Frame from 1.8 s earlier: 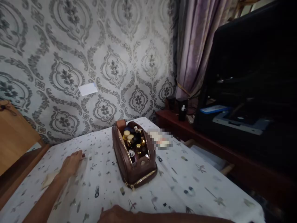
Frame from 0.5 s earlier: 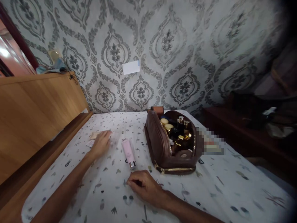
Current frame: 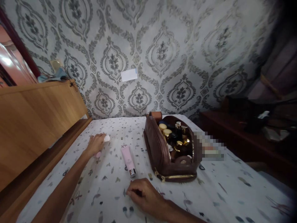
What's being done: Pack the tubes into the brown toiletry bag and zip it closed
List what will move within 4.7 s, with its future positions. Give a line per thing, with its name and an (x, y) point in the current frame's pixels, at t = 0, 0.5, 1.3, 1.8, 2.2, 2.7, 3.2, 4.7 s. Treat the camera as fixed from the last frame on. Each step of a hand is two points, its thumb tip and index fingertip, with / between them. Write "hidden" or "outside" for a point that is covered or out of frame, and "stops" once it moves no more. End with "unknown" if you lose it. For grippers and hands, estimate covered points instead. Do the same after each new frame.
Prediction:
beige tube with white cap: (102, 139) (126, 153) (146, 167) (141, 163) (167, 156) (208, 126) (180, 121) (165, 127)
left hand: (104, 141)/(107, 139) (125, 153)/(126, 144) (134, 170)/(139, 155) (131, 167)/(132, 153) (145, 162)/(142, 143) (164, 142)/(159, 127) (163, 143)/(157, 130) (163, 145)/(159, 130)
right hand: (129, 193)/(130, 202) (130, 182)/(129, 181) (140, 175)/(142, 163) (145, 173)/(148, 160) (180, 165)/(182, 153) (203, 125)/(205, 120) (178, 120)/(180, 116) (170, 128)/(167, 127)

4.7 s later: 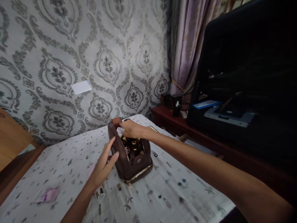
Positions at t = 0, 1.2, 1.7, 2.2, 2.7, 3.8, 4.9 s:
small pink and purple tube: (47, 196) (49, 194) (65, 185) (84, 174) (92, 176) (103, 175) (127, 133)
left hand: (117, 151)/(114, 137) (56, 188)/(53, 186) (49, 191)/(52, 186) (72, 171)/(75, 170) (90, 165)/(92, 166) (94, 174)/(98, 170) (113, 152)/(118, 145)
right hand: (123, 132)/(121, 132) (90, 192)/(87, 195) (93, 194)/(89, 197) (96, 184)/(95, 175) (98, 187)/(97, 170) (95, 183)/(101, 177) (124, 133)/(128, 123)

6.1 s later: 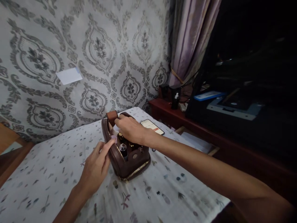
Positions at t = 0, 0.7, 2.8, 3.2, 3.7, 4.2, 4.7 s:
pale pink tube with silver cap: hidden hidden (89, 176) (89, 175) (99, 171) (104, 168) (115, 155)
left hand: (108, 153)/(115, 139) (109, 154)/(115, 137) (90, 178)/(88, 168) (88, 173)/(90, 162) (97, 179)/(100, 162) (102, 176)/(104, 159) (109, 155)/(112, 144)
right hand: (121, 129)/(117, 127) (114, 129)/(111, 130) outside (92, 200)/(96, 195) (96, 207)/(96, 197) (98, 211)/(99, 193) (124, 177)/(120, 169)

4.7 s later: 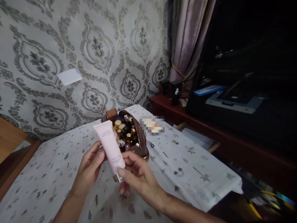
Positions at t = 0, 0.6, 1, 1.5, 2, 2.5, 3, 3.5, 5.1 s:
pale pink tube with silver cap: (110, 150) (141, 108) (128, 114) (120, 118) (118, 121) (116, 123) (115, 124) (115, 124) (119, 129)
brown leather toiletry bag: (127, 137) (127, 137) (127, 137) (127, 137) (127, 137) (127, 137) (127, 137) (127, 137) (125, 143)
left hand: (105, 149)/(109, 140) (103, 137)/(104, 135) (103, 134)/(103, 131) (102, 136)/(103, 134) (102, 138)/(104, 137) (103, 139)/(104, 137) (103, 136)/(103, 131) (101, 136)/(102, 129) (101, 127)/(102, 120)
right hand: (117, 168)/(115, 162) (149, 117)/(145, 117) (134, 119)/(133, 121) (122, 120)/(126, 122) (118, 122)/(122, 124) (115, 124)/(120, 125) (115, 127)/(118, 125) (112, 123)/(121, 126) (131, 109)/(125, 114)

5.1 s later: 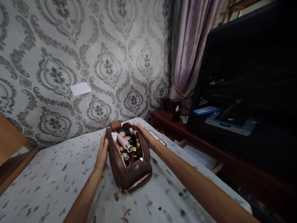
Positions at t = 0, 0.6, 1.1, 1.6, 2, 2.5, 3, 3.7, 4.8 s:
left hand: (107, 138)/(107, 131) (110, 137)/(109, 131) (111, 122)/(113, 126) (112, 118)/(112, 118) (113, 120)/(112, 119) (114, 119)/(113, 118) (114, 120)/(113, 120) (117, 123)/(118, 122) (123, 163)/(121, 157)

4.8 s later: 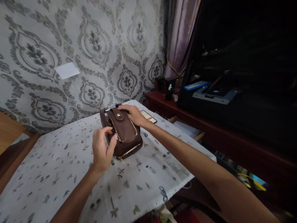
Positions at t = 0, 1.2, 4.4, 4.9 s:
left hand: (114, 134)/(112, 130) (123, 137)/(123, 142) unknown
right hand: (123, 113)/(116, 112) (130, 124)/(124, 117) (124, 114)/(121, 108) (124, 115)/(121, 108)

